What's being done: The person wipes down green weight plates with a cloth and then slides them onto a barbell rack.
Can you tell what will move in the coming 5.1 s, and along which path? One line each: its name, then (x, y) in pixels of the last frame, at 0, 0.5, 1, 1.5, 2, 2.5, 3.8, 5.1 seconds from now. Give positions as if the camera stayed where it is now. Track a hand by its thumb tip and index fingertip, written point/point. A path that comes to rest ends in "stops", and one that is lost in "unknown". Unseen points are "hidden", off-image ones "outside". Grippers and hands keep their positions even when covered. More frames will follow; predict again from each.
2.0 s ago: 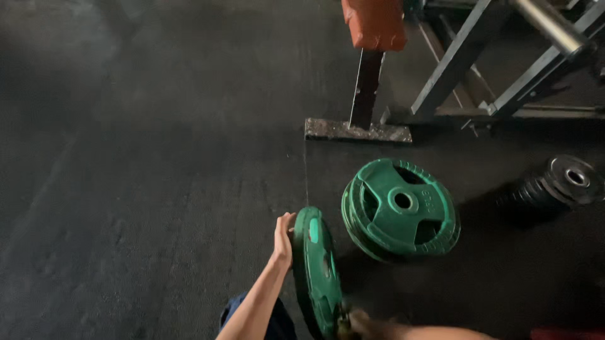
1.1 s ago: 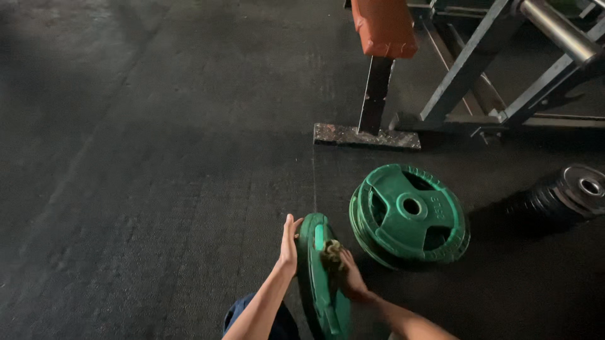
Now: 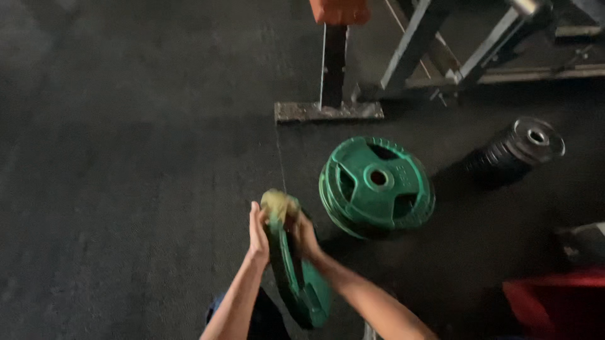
green 25 lb weight plate: (297, 264) (294, 256) (298, 260) (298, 263) (301, 266) (303, 268) (303, 273) (299, 251)
yellow-green cloth: (280, 209) (329, 285) (299, 223) (320, 277) (293, 199) (329, 236) (290, 204) (300, 307)
left hand: (264, 216)/(266, 204) (246, 210)/(269, 210) (255, 209)/(276, 209) (254, 208)/(273, 209) (266, 210)/(279, 211) (266, 214)/(282, 219) (271, 213)/(280, 216) (285, 224)/(277, 212)
right hand: (291, 228)/(289, 206) (322, 287)/(321, 285) (298, 229)/(297, 222) (312, 267)/(319, 269) (292, 216)/(290, 199) (314, 230)/(310, 226) (289, 211)/(292, 208) (322, 331)/(312, 289)

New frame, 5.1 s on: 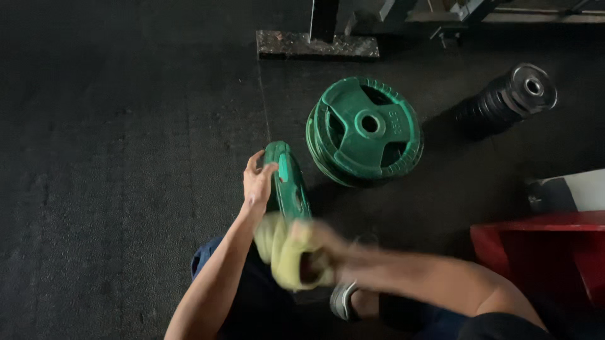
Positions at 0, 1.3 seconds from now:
yellow-green cloth: (291, 253) (323, 252)
left hand: (274, 168)/(264, 155) (283, 177)/(265, 155)
right hand: (312, 274)/(305, 237) (314, 249)/(323, 250)

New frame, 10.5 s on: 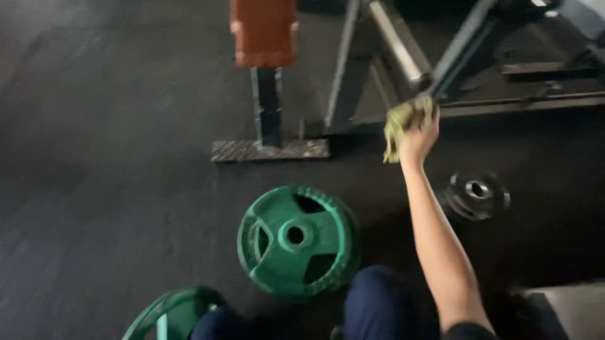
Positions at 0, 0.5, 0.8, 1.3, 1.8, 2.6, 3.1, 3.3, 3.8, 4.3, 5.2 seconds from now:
green 25 lb weight plate: hidden outside outside outside outside outside (340, 189) (421, 117) (413, 82) (401, 65) (393, 51)
yellow-green cloth: (405, 125) (303, 251) (307, 248) stops
right hand: (414, 114)/(409, 112) (272, 269)/(269, 254) (240, 323)/(245, 323) (210, 338)/(210, 338) outside outside (413, 159)/(411, 157) (502, 104)/(505, 104) (488, 63)/(493, 62) (472, 46)/(479, 46) (452, 40)/(461, 41)

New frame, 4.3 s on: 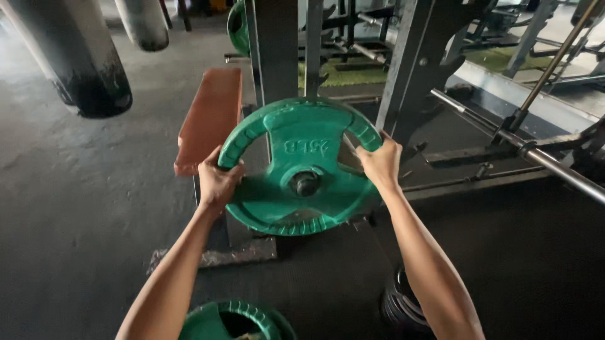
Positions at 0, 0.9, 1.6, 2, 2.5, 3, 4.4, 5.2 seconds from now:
green 25 lb weight plate: (302, 170) (295, 159) (299, 158) (297, 151) (296, 157) (297, 156) (277, 119) (273, 117)
left hand: (243, 170)/(239, 165) (241, 160)/(234, 156) (243, 187)/(234, 177) (259, 136)/(240, 120) (261, 126)/(247, 103) (229, 170)/(226, 180) (222, 119)/(223, 133) (226, 103)/(218, 115)
right hand: (363, 148)/(369, 148) (348, 145)/(356, 145) (338, 188)/(341, 191) (311, 205)/(314, 203) (343, 140)/(356, 141) (360, 141)/(354, 157) (331, 103)/(331, 113) (332, 116)/(324, 129)

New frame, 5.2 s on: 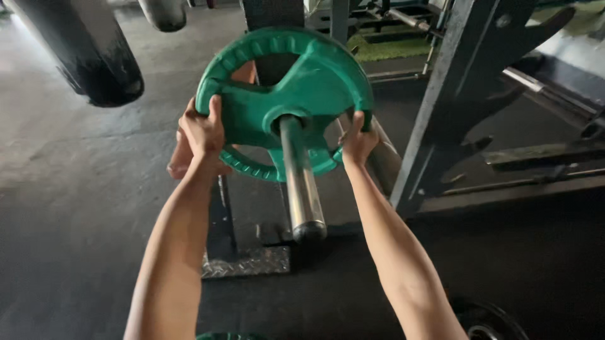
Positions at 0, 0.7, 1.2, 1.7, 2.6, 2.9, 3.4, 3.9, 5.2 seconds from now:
green 25 lb weight plate: (285, 108) (283, 119) (274, 124) (272, 118) (259, 186) stops
left hand: (217, 94)/(208, 110) (214, 119)/(213, 140) (207, 117)/(208, 139) (207, 114)/(207, 131) unknown
right hand: (362, 111)/(350, 127) (360, 95)/(356, 112) (357, 97)/(357, 110) (354, 96)/(357, 102) outside outside outside outside outside

